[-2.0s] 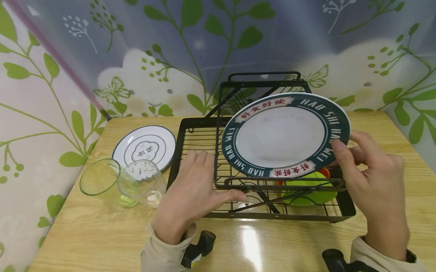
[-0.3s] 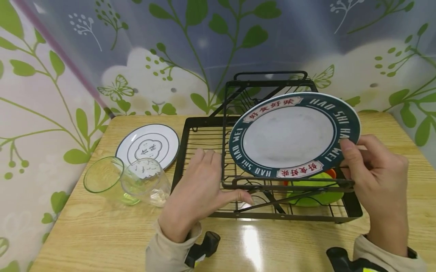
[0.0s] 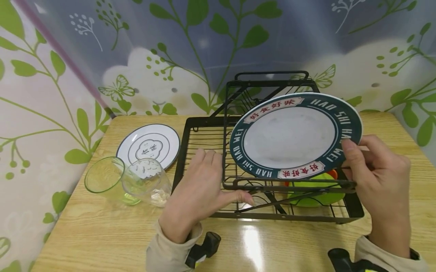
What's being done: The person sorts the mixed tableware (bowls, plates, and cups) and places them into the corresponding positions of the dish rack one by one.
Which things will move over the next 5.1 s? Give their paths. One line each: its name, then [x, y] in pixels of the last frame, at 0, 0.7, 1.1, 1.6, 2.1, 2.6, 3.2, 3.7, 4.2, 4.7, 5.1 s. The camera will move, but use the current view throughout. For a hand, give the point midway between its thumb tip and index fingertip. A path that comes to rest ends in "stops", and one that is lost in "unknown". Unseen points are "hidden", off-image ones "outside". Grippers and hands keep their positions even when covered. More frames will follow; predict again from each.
left hand: [235, 185] [236, 180] [230, 195] [218, 207] [173, 202] [156, 195] [161, 192] stops
right hand: [337, 144] [341, 147] [353, 172] [346, 213] [331, 208] stops

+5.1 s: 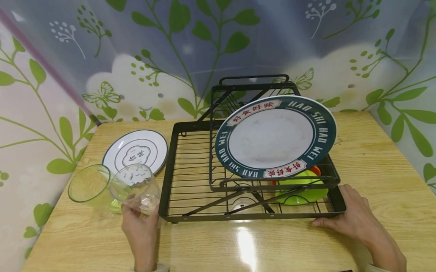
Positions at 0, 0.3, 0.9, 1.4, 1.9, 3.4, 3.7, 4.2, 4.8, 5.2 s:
clear textured glass: [136, 189] [133, 188] [130, 186] [135, 179] [143, 170] [176, 164] [179, 161] [183, 157] [184, 153] [184, 148]
left hand: [152, 196] [152, 196] [148, 191] [152, 185] [163, 182] [186, 172] [182, 161] [182, 155] [183, 148] [185, 143]

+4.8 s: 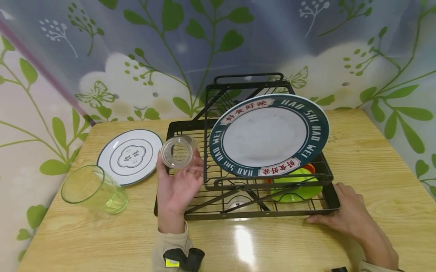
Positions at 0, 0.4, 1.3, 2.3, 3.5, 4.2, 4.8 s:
clear textured glass: [179, 153] [179, 148] [183, 144] [184, 144] [189, 144] stops
left hand: [178, 148] [180, 142] [184, 140] [185, 142] [185, 147] [145, 160] [124, 179]

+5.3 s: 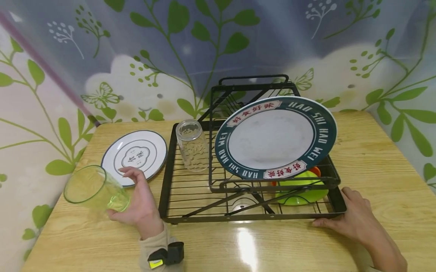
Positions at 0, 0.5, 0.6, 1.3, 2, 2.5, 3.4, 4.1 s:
green translucent glass: [97, 190] [93, 189] [93, 189] [95, 188] [101, 185] [103, 186] [112, 177] [111, 175]
left hand: [120, 189] [104, 191] [104, 191] [107, 190] [111, 186] [106, 185] [103, 176] [110, 170]

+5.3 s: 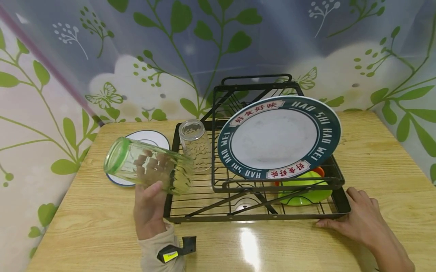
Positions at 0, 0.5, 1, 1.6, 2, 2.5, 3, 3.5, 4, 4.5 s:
green translucent glass: [149, 165] [160, 167] [169, 168] [181, 169] [186, 170] [190, 171] [194, 173] stops
left hand: [158, 164] [170, 167] [181, 169] [189, 171] [193, 170] [195, 170] [197, 172] stops

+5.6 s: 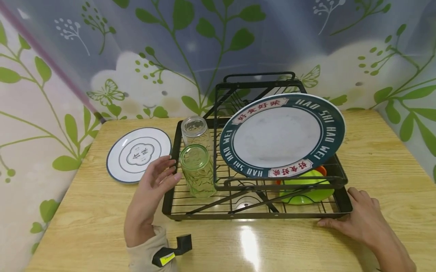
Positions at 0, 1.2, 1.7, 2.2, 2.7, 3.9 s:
small white plate with thin blue rim: [139, 155] [139, 155] [138, 155] [136, 156] [130, 149] [143, 119]
left hand: [179, 165] [154, 171] [152, 170] [145, 173] [139, 168] [143, 155]

